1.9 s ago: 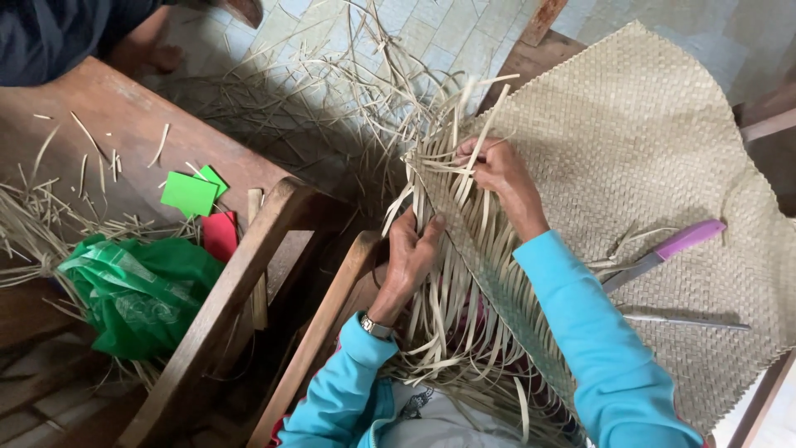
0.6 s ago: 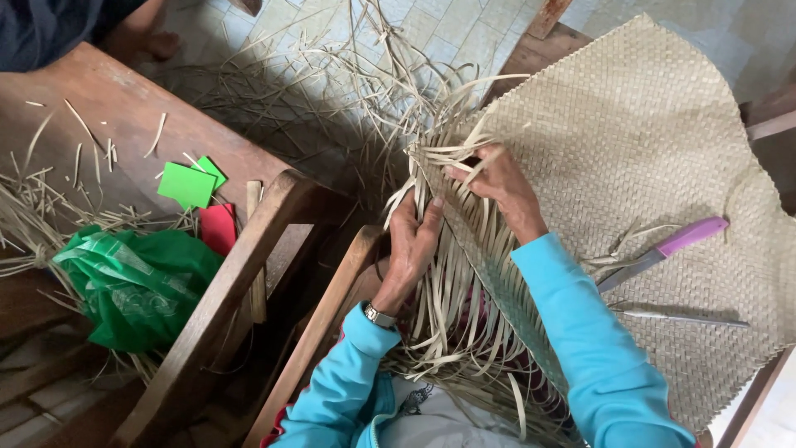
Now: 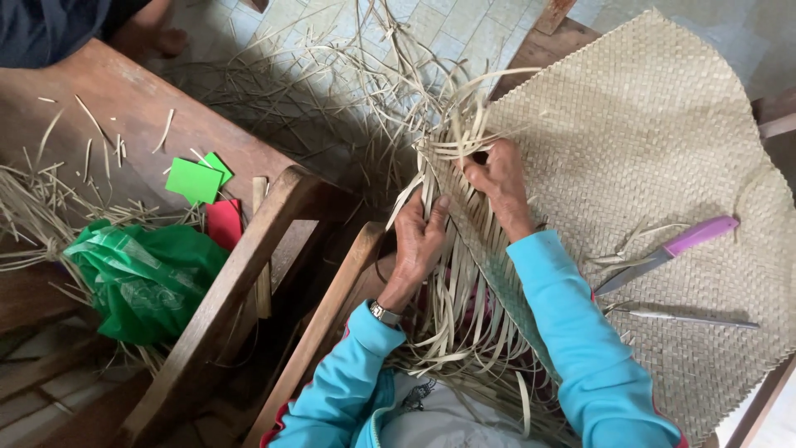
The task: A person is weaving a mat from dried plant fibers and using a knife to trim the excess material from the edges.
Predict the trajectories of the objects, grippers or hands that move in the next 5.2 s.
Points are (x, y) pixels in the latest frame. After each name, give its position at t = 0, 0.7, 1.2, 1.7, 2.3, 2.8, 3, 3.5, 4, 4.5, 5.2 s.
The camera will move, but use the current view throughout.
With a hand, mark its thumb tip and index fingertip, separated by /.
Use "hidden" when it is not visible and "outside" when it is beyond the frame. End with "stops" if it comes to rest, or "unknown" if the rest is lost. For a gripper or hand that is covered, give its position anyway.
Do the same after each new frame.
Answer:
left hand: (445, 198)/(445, 205) (440, 187)/(442, 196) (444, 185)/(442, 201) (438, 180)/(446, 192) (438, 198)/(436, 212) (428, 179)/(411, 167) (423, 179)/(407, 172) (422, 184)/(419, 196) (421, 183)/(418, 200) (422, 183)/(422, 199) (416, 176)/(425, 180)
right hand: (463, 162)/(474, 174) (460, 151)/(460, 151) (462, 147)/(461, 143) (452, 135)/(464, 142) (456, 132)/(467, 131) (438, 133)/(445, 134) (434, 140)/(438, 142) (431, 128)/(443, 137) (429, 134)/(436, 138) (422, 130)/(431, 141) (432, 141)/(439, 146)

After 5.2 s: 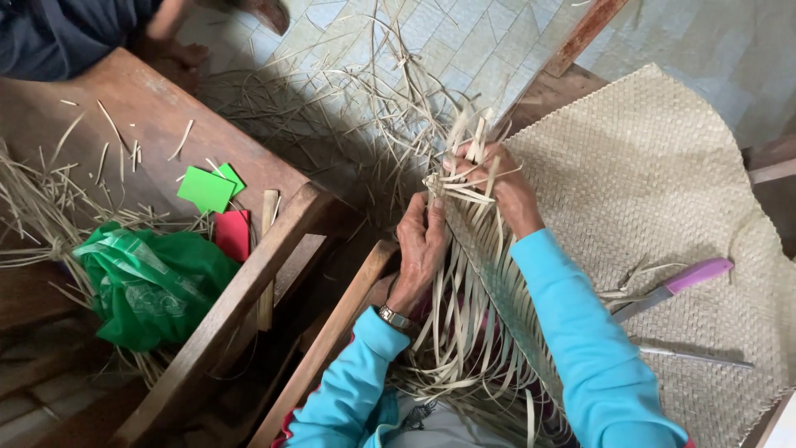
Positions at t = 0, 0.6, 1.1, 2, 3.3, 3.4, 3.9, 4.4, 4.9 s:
woven straw mat: (621, 240) (620, 240) (626, 243) (630, 262) (613, 273) (614, 268) (633, 273) (633, 275) (636, 279)
thin metal weaving tool: (688, 356) (688, 356) (688, 356) (688, 356) (688, 356) (688, 356) (674, 353) (670, 345) (670, 345)
left hand: (436, 201)/(444, 205) (437, 202)/(440, 215) (435, 197)/(442, 202) (441, 182)/(443, 189) (438, 170)/(436, 179) (435, 171)/(433, 179) (462, 184)/(452, 191) (472, 188)/(458, 186) (469, 196)/(468, 197)
right hand: (453, 169)/(459, 174) (445, 160)/(453, 166) (461, 166)/(464, 166) (691, 285)/(690, 274) (640, 363)/(640, 336) (668, 359)/(672, 339) (671, 359)/(675, 353) (614, 379)/(613, 364) (573, 362)/(570, 340)

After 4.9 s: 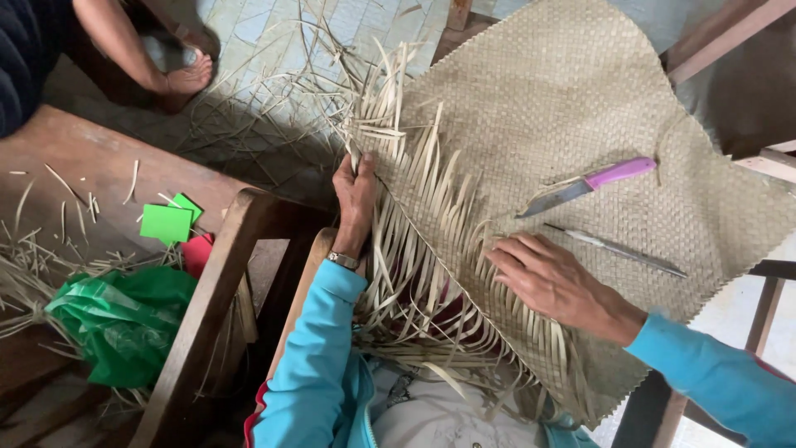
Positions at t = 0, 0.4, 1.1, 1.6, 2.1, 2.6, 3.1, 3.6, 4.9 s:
woven straw mat: (547, 187) (546, 186) (531, 164) (528, 146) (540, 161) (536, 160) (528, 158) (527, 165) (555, 114)
knife with purple handle: (588, 183) (588, 183) (588, 183) (588, 183) (588, 183) (574, 199) (641, 195) (714, 172) hidden
thin metal weaving tool: (614, 249) (614, 249) (614, 249) (614, 249) (614, 249) (631, 229) (648, 208) hidden hidden
left hand: (372, 151)/(374, 154) (370, 152)/(375, 161) (405, 198)/(381, 179) (399, 179)/(381, 173) (395, 171)/(384, 178) (376, 147)/(372, 154) (380, 150)/(378, 153) (377, 162)/(333, 176) (366, 85)/(361, 77)
right hand: (497, 279)/(491, 259) (423, 227)/(415, 208) (414, 209)/(406, 192) (412, 198)/(403, 181) (507, 181)/(494, 156) (568, 209)/(564, 186) (618, 194)/(636, 184) (689, 171)/(706, 166) (769, 146)/(767, 165)

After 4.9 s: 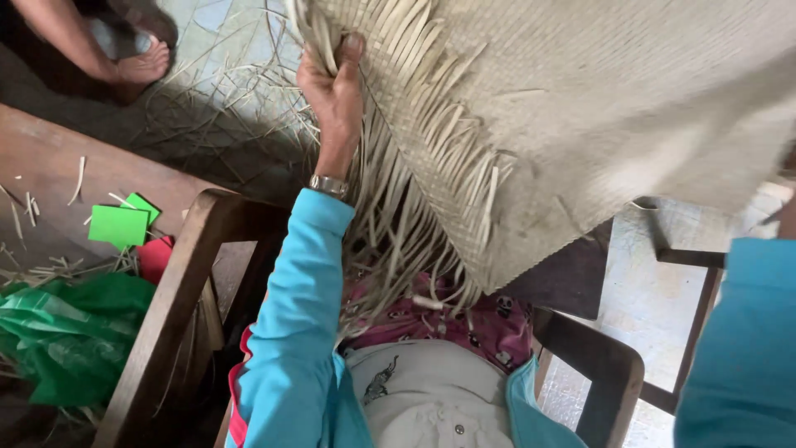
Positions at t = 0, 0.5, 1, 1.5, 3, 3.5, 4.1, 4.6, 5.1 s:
woven straw mat: (547, 81) (527, 101) (529, 99) (530, 116) (531, 132) (532, 136) (522, 126) (524, 129) (524, 121)
knife with purple handle: hidden (537, 286) (522, 292) (506, 282) (483, 289) (481, 294) (487, 291) (486, 291) (512, 222)
thin metal weaving tool: hidden (539, 331) (516, 335) (506, 330) hidden hidden hidden hidden (510, 277)
left hand: (356, 41)/(350, 33) (387, 96)/(334, 64) (469, 218)/(446, 171) (467, 213)/(448, 171) (440, 246)/(439, 203) (430, 225)/(434, 205) (433, 211)/(433, 193) (412, 186)/(423, 183) (442, 206)/(435, 199)
right hand: (741, 119)/(738, 138) (509, 284)/(506, 295) (495, 287)/(497, 309) (482, 284)/(496, 300) (462, 290)/(463, 306) (463, 291)/(455, 287) (474, 304)/(464, 293) (463, 288)/(474, 319) (520, 205)/(496, 209)

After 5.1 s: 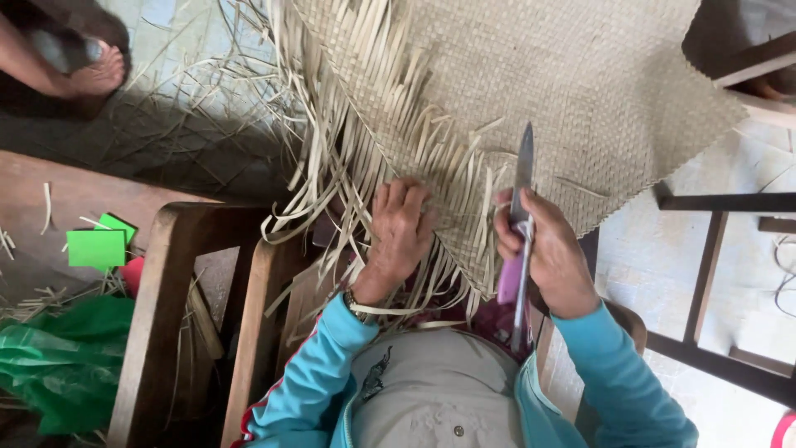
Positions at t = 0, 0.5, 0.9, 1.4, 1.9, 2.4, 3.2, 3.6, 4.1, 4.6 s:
woven straw mat: (516, 100) (517, 98) (517, 98) (517, 98) (517, 98) (517, 98) (510, 75) (523, 75) (527, 82) (520, 70)
knife with purple handle: (517, 214) (500, 174) (472, 199) (414, 206) (408, 199) (403, 192) (520, 177) (506, 209) (491, 197) (485, 187)
thin metal weaving tool: (524, 274) (499, 219) (520, 185) stops
left hand: (438, 205)/(429, 199) (478, 234)/(470, 222) (406, 199)/(410, 207) (413, 206)/(413, 208) (395, 210)/(409, 200) (395, 205)/(395, 194) (464, 272)/(456, 222) (448, 254)/(457, 233) (461, 257)/(460, 230) (487, 271)/(480, 257)
right hand: (524, 194)/(497, 202) (519, 139)/(492, 139) (553, 131)/(568, 100) (451, 182)/(446, 167) (448, 179)/(444, 166) (448, 183)/(441, 166) (493, 171)/(468, 134) (463, 209)/(446, 195) (443, 188)/(436, 173) (438, 179)/(425, 160)

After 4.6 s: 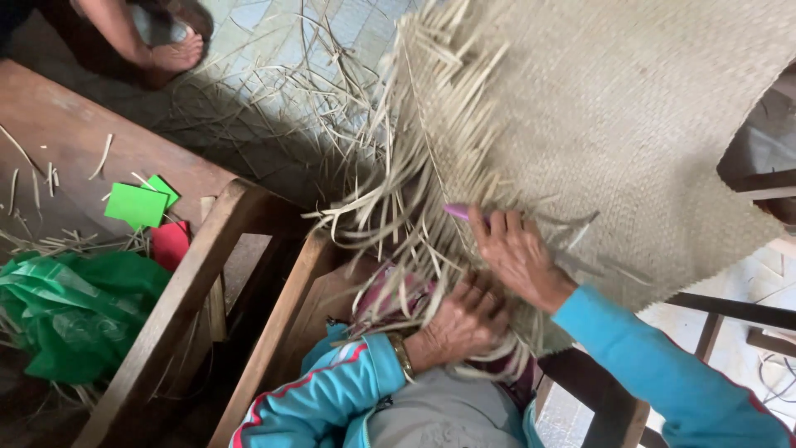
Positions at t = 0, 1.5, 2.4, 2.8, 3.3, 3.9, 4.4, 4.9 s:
woven straw mat: (578, 149) (586, 181) (588, 179) (589, 166) (580, 163) (577, 165) (578, 164) (578, 174)
knife with purple handle: (529, 239) (520, 223) (499, 192) (508, 205) (501, 178) (488, 159) (493, 165) (478, 145)
left hand: (509, 316)/(505, 301) (488, 275)/(472, 235) (473, 241)/(465, 210) (480, 251)/(470, 214) (470, 235)/(461, 199) (471, 238)/(459, 200) (458, 207)/(452, 181) (460, 213)/(452, 181)
right hand: (487, 221)/(480, 201) (484, 208)/(480, 191) (462, 177)/(461, 164) (469, 187)/(470, 183) (467, 165)/(462, 151) (456, 146)/(452, 129) (458, 147)/(454, 131) (449, 131)/(445, 113)

